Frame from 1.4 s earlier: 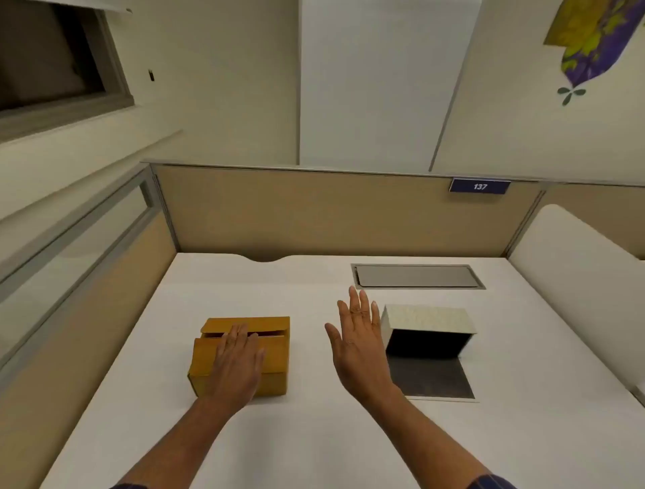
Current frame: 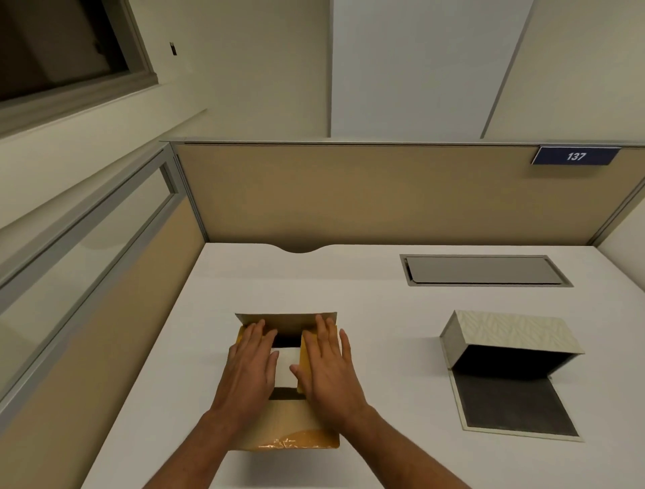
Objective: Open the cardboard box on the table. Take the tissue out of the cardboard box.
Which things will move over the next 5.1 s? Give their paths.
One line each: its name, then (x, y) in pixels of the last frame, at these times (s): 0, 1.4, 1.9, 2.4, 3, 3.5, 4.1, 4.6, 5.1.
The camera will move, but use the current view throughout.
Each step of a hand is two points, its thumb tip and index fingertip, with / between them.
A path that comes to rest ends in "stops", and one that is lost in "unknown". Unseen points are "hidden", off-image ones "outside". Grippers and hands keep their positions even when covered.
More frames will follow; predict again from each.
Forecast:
left hand: (276, 352)/(274, 328) (247, 337)/(260, 304) (238, 348)/(214, 324) (245, 367)/(230, 342) (247, 349)/(240, 321) (276, 373)/(272, 339) (281, 373)/(275, 340) stops
right hand: (291, 361)/(304, 326) (339, 329)/(333, 295) (328, 362)/(346, 333) (328, 362)/(343, 343) (330, 350)/(343, 328) (299, 371)/(298, 341) (299, 380)/(301, 354) (295, 388)/(301, 359) (292, 390)/(301, 364)

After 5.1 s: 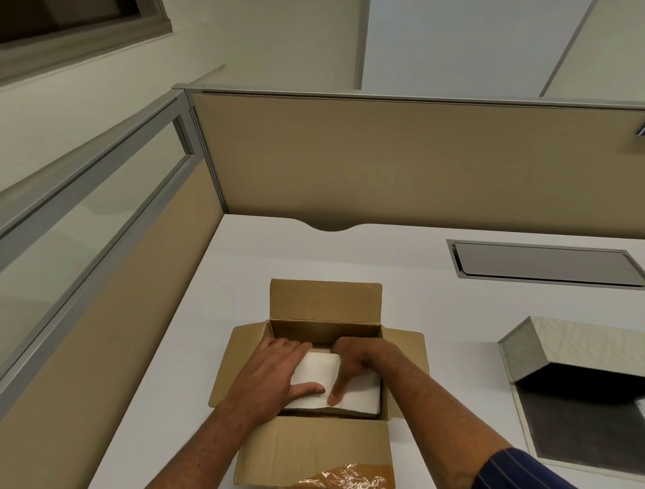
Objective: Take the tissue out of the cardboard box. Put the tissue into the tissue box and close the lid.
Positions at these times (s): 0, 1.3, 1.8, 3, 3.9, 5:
stack of white tissues: (322, 379) (318, 382) (318, 382) (327, 372) (347, 348) outside
left hand: (322, 386)/(309, 339) (326, 396)/(311, 337) (326, 404)/(312, 339) (301, 388)/(306, 347) (310, 363)/(312, 308) (618, 446)/(528, 363)
right hand: (327, 400)/(334, 364) (324, 396)/(328, 369) (323, 404)/(322, 360) (341, 396)/(345, 350) (366, 378)/(373, 321) outside

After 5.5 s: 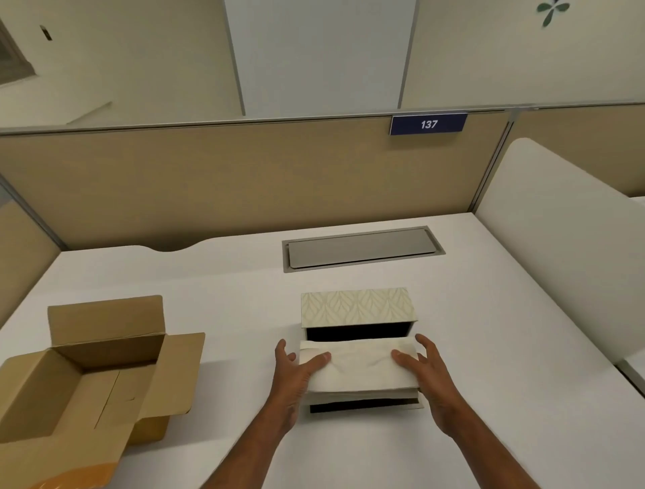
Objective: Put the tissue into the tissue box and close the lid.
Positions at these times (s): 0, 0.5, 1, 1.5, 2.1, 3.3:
cream patterned tissue box with hinged lid: (358, 326) (358, 326) (358, 326) (358, 326) (355, 324) (365, 373)
left hand: (331, 356)/(287, 337) (315, 343)/(291, 334) (314, 348)/(298, 335) (318, 334)/(296, 322) (310, 317)/(301, 294) (328, 409)/(317, 368)
right hand: (392, 355)/(411, 334) (396, 346)/(411, 334) (392, 342)/(407, 334) (401, 327)/(425, 310) (392, 310)/(404, 285) (405, 407)/(416, 367)

